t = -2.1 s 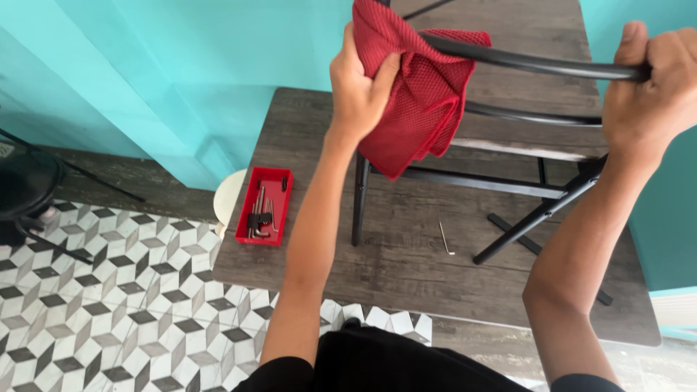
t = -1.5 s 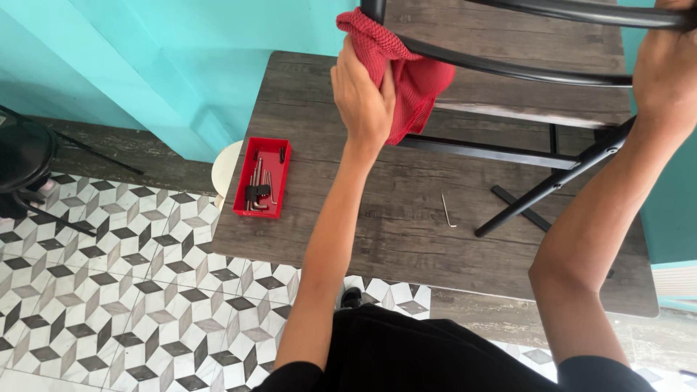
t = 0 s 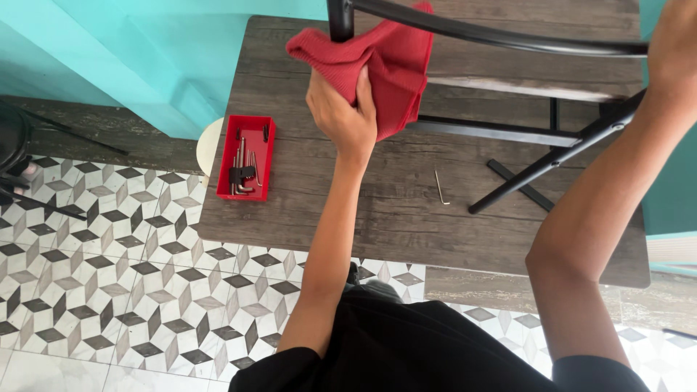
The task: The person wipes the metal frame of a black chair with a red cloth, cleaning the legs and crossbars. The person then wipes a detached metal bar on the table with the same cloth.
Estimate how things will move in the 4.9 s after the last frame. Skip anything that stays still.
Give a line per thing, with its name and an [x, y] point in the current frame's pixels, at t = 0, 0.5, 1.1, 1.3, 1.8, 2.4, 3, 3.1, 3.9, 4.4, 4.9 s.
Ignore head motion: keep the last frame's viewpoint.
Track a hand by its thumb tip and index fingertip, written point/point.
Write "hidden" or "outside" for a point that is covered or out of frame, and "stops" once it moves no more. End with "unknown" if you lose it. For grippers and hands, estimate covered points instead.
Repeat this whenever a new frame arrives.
red cloth: [379, 68] [388, 107] [374, 122] [385, 107] [378, 125] [387, 97] [372, 106] [376, 127] [437, 125] [429, 131] [424, 127]
black metal chair with wooden seat: [492, 72] [476, 69] [469, 75] [467, 79] [472, 79] [482, 74] [474, 77] [474, 77] [483, 78] [486, 84] [480, 86]
left hand: [364, 73]/[329, 57] [373, 85]/[360, 75] [371, 99]/[367, 88] [375, 89]/[359, 83] [371, 99]/[369, 90] [387, 78]/[339, 73] [376, 110]/[347, 92] [396, 127]/[362, 113] [457, 134]/[442, 102] [507, 144]/[493, 103] [446, 139]/[429, 103]

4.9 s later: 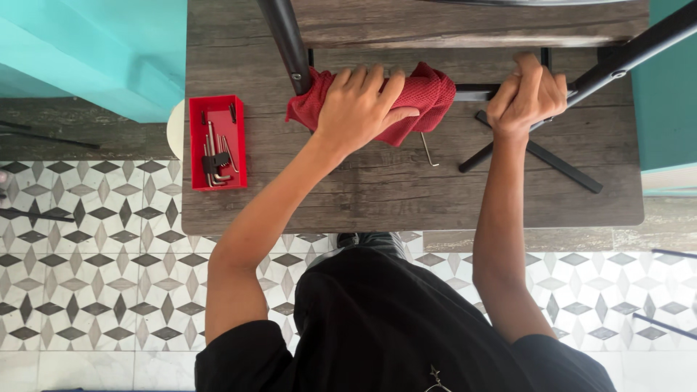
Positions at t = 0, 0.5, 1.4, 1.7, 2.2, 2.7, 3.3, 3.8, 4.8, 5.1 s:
red cloth: [392, 100] [326, 126] [340, 102] [337, 97] [340, 86] [340, 75] [342, 113] [342, 117] [338, 147] [335, 138]
black metal chair with wooden seat: [452, 46] [438, 50] [442, 53] [445, 47] [446, 46] [450, 41] [439, 36] [428, 58] [421, 73] [416, 74]
left hand: [418, 112]/[396, 73] [319, 140]/[313, 128] [317, 80]/[316, 65] [321, 77]/[319, 58] [328, 77]/[315, 70] [326, 56]/[302, 42] [336, 109]/[315, 98] [338, 113]/[323, 104] [339, 151]/[326, 143] [336, 139]/[323, 137]
right hand: [527, 71]/[517, 60] [524, 75]/[511, 65] [533, 73]/[518, 59] [532, 72]/[520, 59] [529, 72]/[516, 62] [527, 71]/[514, 62] [533, 69]/[516, 57] [535, 63]/[516, 47] [531, 60]/[514, 44] [533, 58]/[524, 32]

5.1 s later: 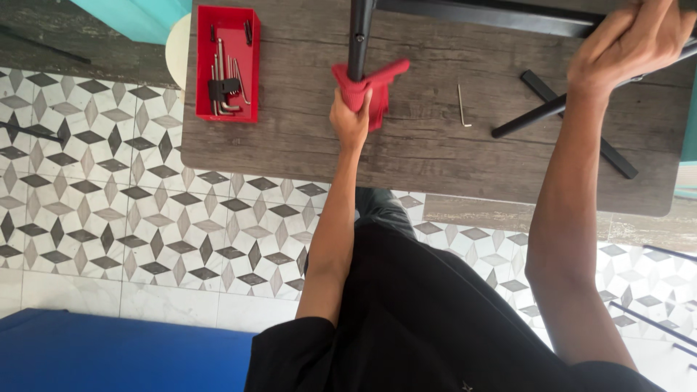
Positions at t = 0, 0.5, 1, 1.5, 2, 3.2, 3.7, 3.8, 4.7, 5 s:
red cloth: [368, 87] [373, 53] [367, 106] [375, 63] [367, 106] [365, 36] [362, 82] [361, 87] [368, 43] [360, 88]
black metal chair with wooden seat: [495, 13] [502, 24] [526, 13] [528, 11] [535, 1] outside outside outside outside outside
left hand: [369, 89]/[354, 84] [380, 42]/[363, 29] [365, 101]/[355, 89] [374, 66]/[345, 37] [367, 99]/[356, 84] [378, 39]/[349, 19] [365, 82]/[348, 73] [363, 89]/[349, 82] [370, 43]/[342, 21] [363, 90]/[345, 77]
right hand: [646, 8]/outside [627, 1]/[609, 21] outside/[476, 20] outside/[477, 22] outside/[479, 31] outside/[483, 36] outside/[479, 31] outside/[479, 30] stops

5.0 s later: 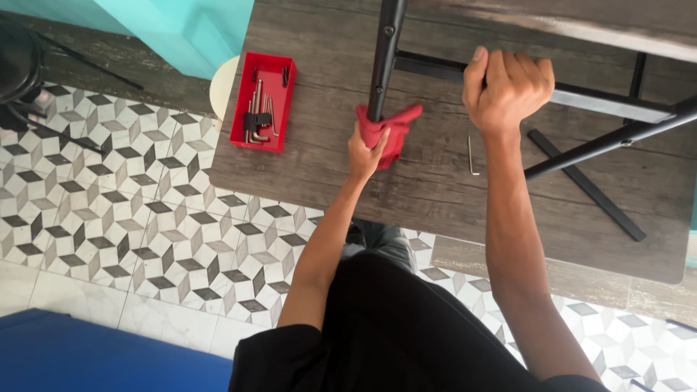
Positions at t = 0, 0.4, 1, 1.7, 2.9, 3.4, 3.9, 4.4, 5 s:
red cloth: [386, 128] [389, 103] [381, 126] [387, 144] [386, 145] [374, 131] [376, 124] [402, 61] [421, 53]
black metal chair with wooden seat: [534, 49] [521, 62] [505, 73] [502, 73] [500, 70] [512, 70] [519, 65] [526, 65] [525, 76]
left hand: [388, 131]/[374, 119] [394, 108]/[372, 93] [387, 124]/[368, 115] [388, 143]/[382, 129] [389, 144]/[383, 134] [385, 143]/[357, 128] [379, 129]/[368, 122] [411, 71]/[371, 37] [417, 40]/[399, 26]

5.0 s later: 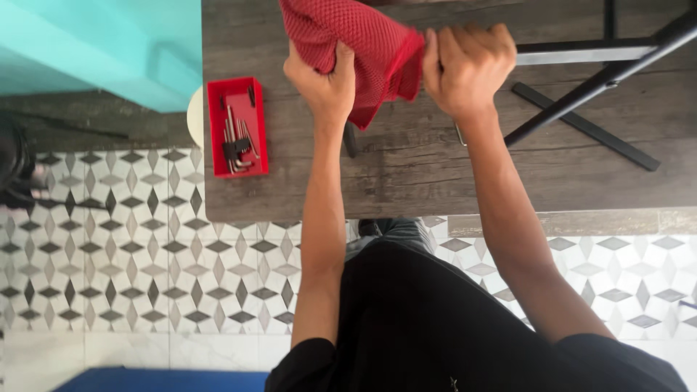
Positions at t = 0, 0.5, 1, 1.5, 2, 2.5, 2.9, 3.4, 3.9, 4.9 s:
red cloth: [359, 49] [395, 41] [405, 16] [386, 10] outside [518, 82] [661, 112] outside outside outside
black metal chair with wooden seat: [490, 33] [486, 22] [483, 24] [484, 35] [419, 21] [407, 18] [532, 73] stops
left hand: [351, 39]/[331, 28] [353, 54]/[343, 44] outside outside [339, 20]/[323, 13] [354, 100]/[352, 92] [422, 141]/[417, 125] [489, 174]/[495, 155] [581, 158]/[553, 139] [593, 165]/[604, 152]
right hand: [436, 33]/[446, 61] [434, 35]/[449, 69] [434, 37]/[447, 65] [435, 46]/[449, 66] [423, 43]/[437, 66] [427, 66]/[439, 47] [450, 162]/[459, 110] [552, 144]/[543, 142] [640, 164]/[618, 145] [629, 149]/[630, 145]

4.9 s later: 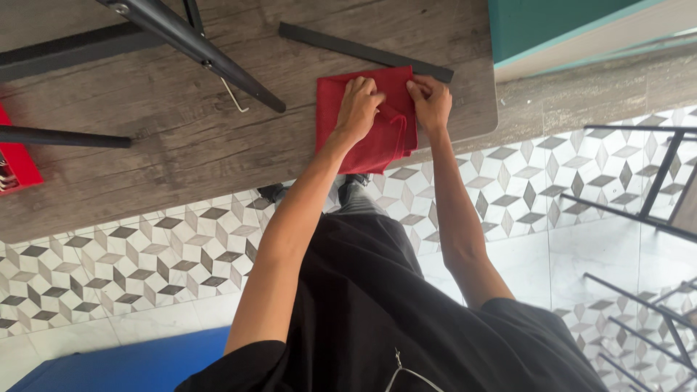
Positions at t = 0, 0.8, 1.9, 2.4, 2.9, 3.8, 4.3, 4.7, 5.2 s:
red cloth: [366, 120] [374, 120] [404, 101] [429, 82] stops
black metal chair with wooden seat: [98, 44] [98, 44] [98, 44] [98, 44] [169, 24] [154, 14] [118, 51] [102, 44] [176, 5]
flat black metal bar: [366, 52] [366, 52] [398, 11] [407, 8] [391, 0] [393, 11] stops
left hand: [378, 107]/[384, 91] [385, 97]/[378, 64] [405, 118]/[388, 83] [352, 88]/[335, 80] [291, 39]/[297, 55] [286, 88]/[294, 116] [243, 135]/[251, 160] [155, 136]/[166, 157] [83, 80]/[95, 104]
right hand: [410, 83]/[415, 77] [423, 89]/[420, 91] [443, 79]/[454, 73] [420, 84]/[428, 83] [406, 80]/[417, 63] outside outside outside [262, 60]/[262, 45]

